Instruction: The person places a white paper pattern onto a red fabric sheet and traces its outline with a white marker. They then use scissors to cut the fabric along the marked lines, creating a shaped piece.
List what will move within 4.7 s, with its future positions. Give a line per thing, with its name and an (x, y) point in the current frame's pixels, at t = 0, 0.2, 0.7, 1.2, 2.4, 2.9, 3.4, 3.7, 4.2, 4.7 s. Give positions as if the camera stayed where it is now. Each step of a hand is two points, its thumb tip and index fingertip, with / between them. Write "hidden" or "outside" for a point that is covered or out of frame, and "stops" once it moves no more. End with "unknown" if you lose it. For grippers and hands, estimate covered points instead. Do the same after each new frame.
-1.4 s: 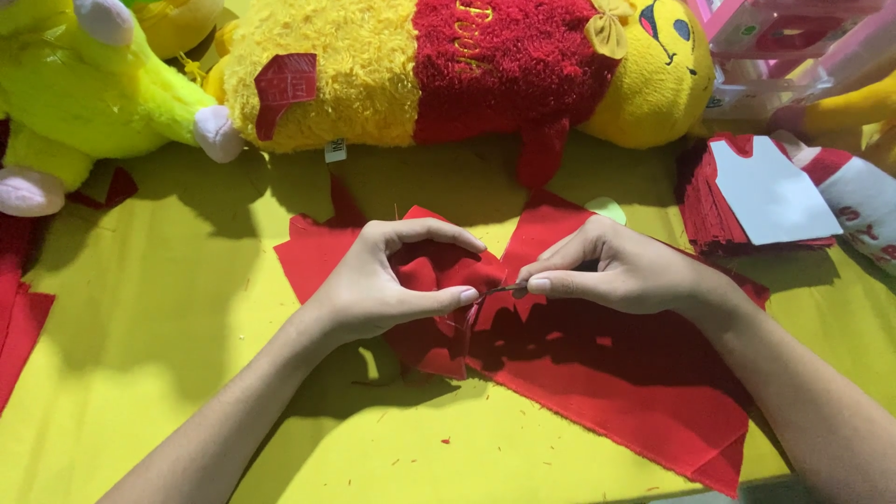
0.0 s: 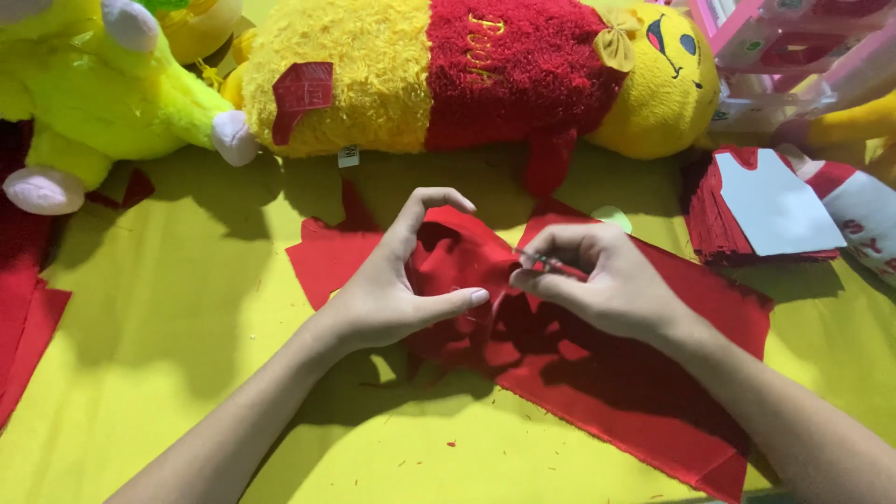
small black thread snips: (545, 262) (543, 265) (545, 253) (555, 243) (562, 184) (557, 218) (513, 250) (483, 271) (488, 266) (492, 260)
red fabric piece with white traced outline: (459, 269) (459, 272) (449, 255) (459, 257) (508, 257) (538, 296) (465, 219) (473, 208) stops
left hand: (478, 296)/(473, 208) (482, 291)/(479, 211) (469, 239)/(466, 189) (472, 248)/(474, 198) (490, 258)/(485, 240) (496, 288)/(516, 282) (438, 208)/(446, 211) (435, 221)/(441, 202) (439, 220)/(442, 193) (447, 214)/(450, 183)
right hand: (521, 286)/(516, 274) (513, 277)/(509, 274) (519, 267)/(519, 275) (527, 257)/(515, 253) (549, 231)/(528, 186) (534, 256)/(528, 207) (532, 278)/(506, 274) (498, 284)/(513, 349) (510, 274)/(481, 320) (511, 268)/(484, 312)

